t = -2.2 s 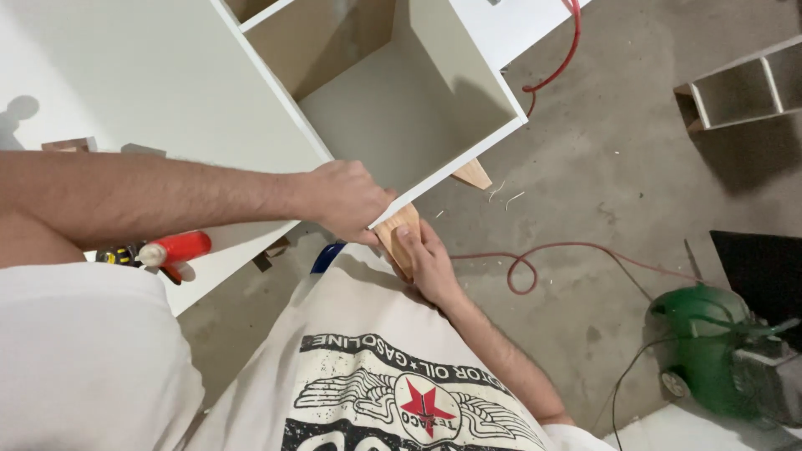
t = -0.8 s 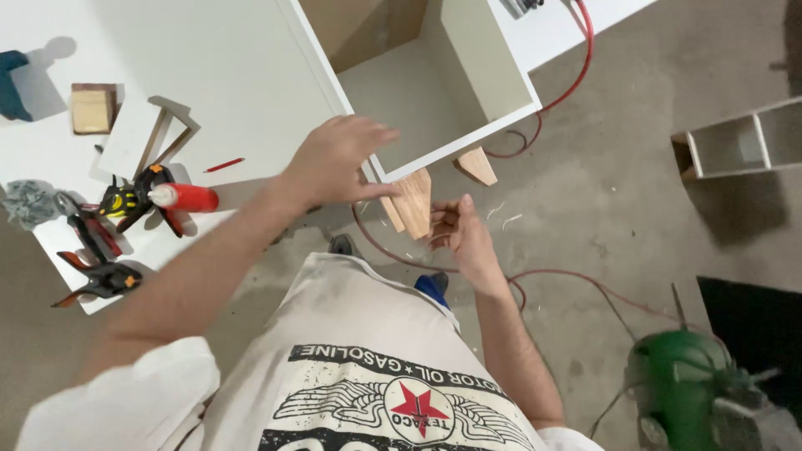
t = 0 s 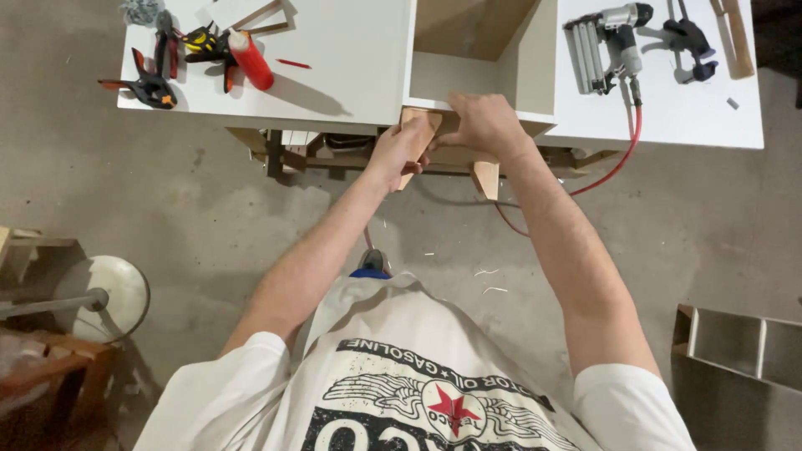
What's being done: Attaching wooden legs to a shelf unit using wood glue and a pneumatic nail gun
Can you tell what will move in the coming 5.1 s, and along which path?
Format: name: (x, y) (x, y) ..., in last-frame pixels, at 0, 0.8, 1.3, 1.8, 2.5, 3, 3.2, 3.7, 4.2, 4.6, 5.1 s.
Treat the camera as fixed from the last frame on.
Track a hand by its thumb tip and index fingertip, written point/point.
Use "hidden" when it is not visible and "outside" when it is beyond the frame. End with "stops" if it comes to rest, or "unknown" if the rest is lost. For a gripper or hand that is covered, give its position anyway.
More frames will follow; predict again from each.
tapered wooden leg: (419, 133) (420, 132) (420, 133) (419, 138) (413, 143) (430, 133) (428, 135) (429, 143) (438, 159) stops
pneumatic nail gun: (610, 44) (610, 44) (610, 44) (610, 44) (612, 42) (682, 14) (693, 22) outside (486, 34) (483, 43) (481, 45)
left hand: (421, 119)/(421, 132) (423, 118)/(423, 134) (423, 118)/(423, 133) (423, 123)/(421, 137) (415, 129)/(413, 141) (433, 125)/(434, 139) (434, 122)/(435, 139) (436, 126)/(436, 141) (443, 138)/(438, 153) stops
right hand: (437, 147)/(451, 112) (443, 143)/(454, 110) (443, 145)/(457, 115) (443, 152)/(453, 110) (619, 57)/(631, 55) (717, 47)/(705, 30) (767, 51)/(750, 44) outside/(580, 3) (502, 37)/(534, 32) (499, 43)/(523, 48) (496, 46)/(527, 39)

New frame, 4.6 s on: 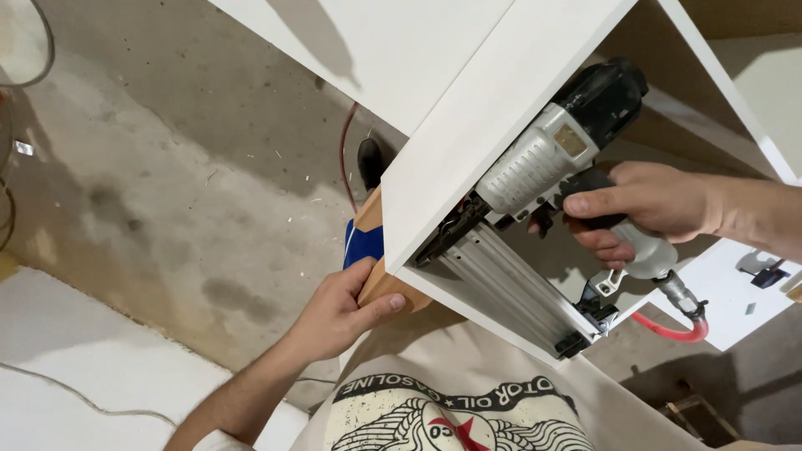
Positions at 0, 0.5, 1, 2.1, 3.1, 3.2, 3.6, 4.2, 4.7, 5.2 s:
tapered wooden leg: (391, 289) (394, 286) (395, 286) (394, 290) (395, 289) (396, 289) (395, 293) (391, 328) (380, 315) (379, 319)
pneumatic nail gun: (549, 200) (544, 201) (545, 202) (563, 200) (557, 196) (558, 197) (567, 195) (801, 318) (739, 390) (697, 286)
left hand: (400, 300)/(384, 295) (402, 297)/(385, 294) (403, 299)/(385, 294) (403, 310)/(365, 264) (407, 313)/(371, 264) (406, 312)/(371, 264) (407, 315)/(369, 265) (390, 299)/(390, 273) (350, 262)/(357, 251) (380, 314)/(392, 303)
right hand: (570, 206)/(588, 238) (563, 208)/(601, 237) (554, 219)/(552, 249) (580, 212)/(545, 242) (568, 216)/(538, 246) (568, 215)/(547, 245) (585, 212)/(620, 234) (786, 354)/(765, 375) (673, 349)/(685, 334) (649, 264)/(670, 249)

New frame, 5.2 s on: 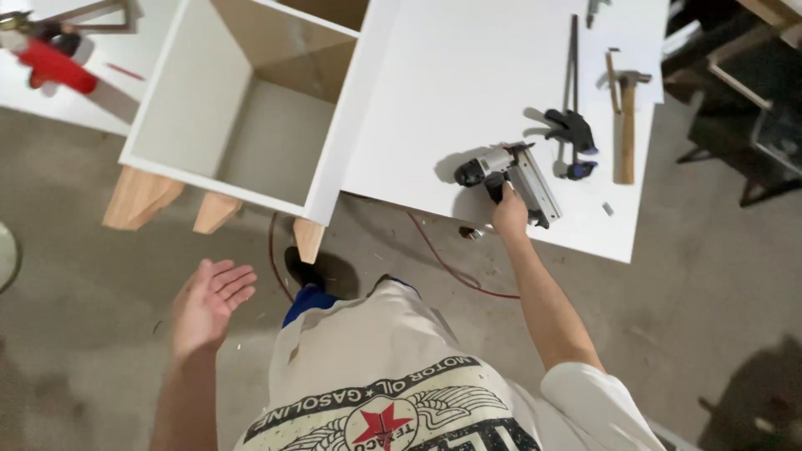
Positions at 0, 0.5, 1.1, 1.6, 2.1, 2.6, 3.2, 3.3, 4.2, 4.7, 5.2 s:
pneumatic nail gun: (509, 179) (496, 168) (501, 174) stops
tapered wooden leg: hidden hidden hidden outside outside outside outside outside (33, 396) (166, 301) (252, 237)
left hand: (204, 262)/(229, 264) (238, 301)/(252, 300) (163, 314)/(177, 328) outside/(4, 362) outside outside outside outside (71, 361)/(85, 331) (185, 285)/(205, 251) (253, 231)/(263, 213)
right hand: (499, 201)/(507, 183) (482, 192)/(496, 173) (364, 270)/(368, 272) (106, 282)/(117, 292) outside outside outside outside (81, 404)/(95, 382) (186, 321)/(202, 301) (263, 259)/(279, 240)

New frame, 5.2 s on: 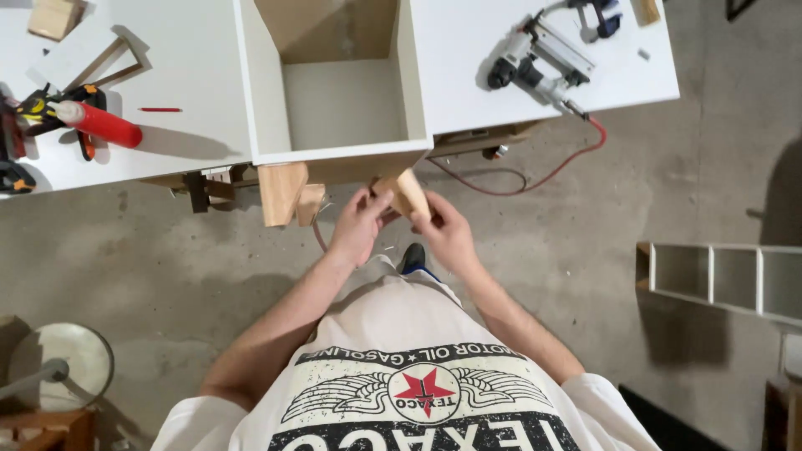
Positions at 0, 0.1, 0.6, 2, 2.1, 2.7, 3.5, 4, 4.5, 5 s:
tapered wooden leg: (409, 197) (401, 205) (400, 203) outside outside outside outside outside outside hidden
left hand: (394, 197)/(385, 183) (402, 205)/(389, 176) (406, 212)/(405, 168) outside outside outside outside outside outside outside
right hand: (411, 219)/(413, 198) (409, 232)/(416, 202) (415, 229)/(423, 212) outside outside outside outside outside outside outside

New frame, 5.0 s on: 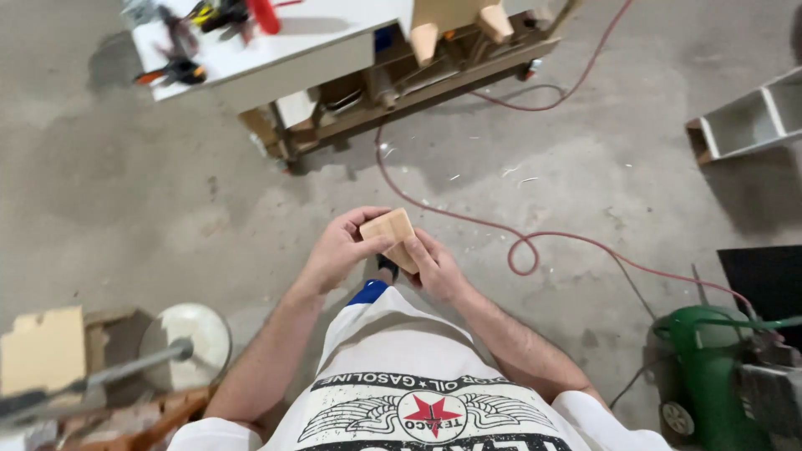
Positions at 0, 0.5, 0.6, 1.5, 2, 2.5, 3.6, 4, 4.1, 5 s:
tapered wooden leg: (392, 236) (461, 76) (482, 54) outside outside outside (283, 94) outside outside outside
red glue bottle: (264, 14) (264, 14) (264, 14) (264, 14) (264, 14) (264, 14) (270, 11) outside outside outside
left hand: (393, 242)/(388, 208) (463, 98)/(455, 81) (483, 66)/(476, 54) outside outside outside (304, 104)/(278, 106) (227, 20)/(227, 5) (214, 2)/outside (225, 5)/outside
right hand: (410, 236)/(395, 247) (480, 94)/(467, 118) (493, 77)/(482, 82) outside outside outside outside/(269, 27) outside/(276, 14) outside outside

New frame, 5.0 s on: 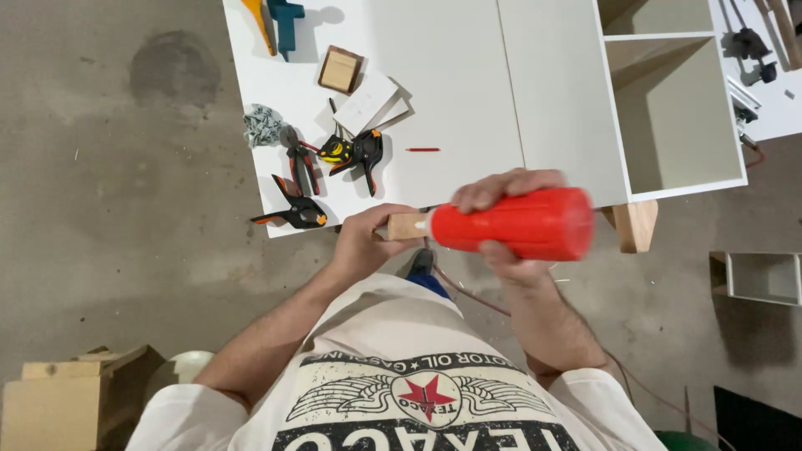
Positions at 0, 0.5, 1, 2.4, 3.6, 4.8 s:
tapered wooden leg: (403, 227) (406, 229) (402, 229) (338, 237) (389, 217) (383, 217)
red glue bottle: (511, 225) (480, 216) (470, 213) (411, 188) (471, 165) (458, 160)
left hand: (417, 241)/(415, 208) (422, 249)/(421, 214) (421, 251)/(418, 216) (353, 253)/(327, 228) (396, 235)/(389, 210) (390, 237)/(380, 211)
right hand: (474, 247)/(519, 190) (451, 227)/(490, 187) (442, 222)/(481, 186) (423, 170)/(410, 181) (441, 181)/(466, 149) (433, 173)/(453, 154)

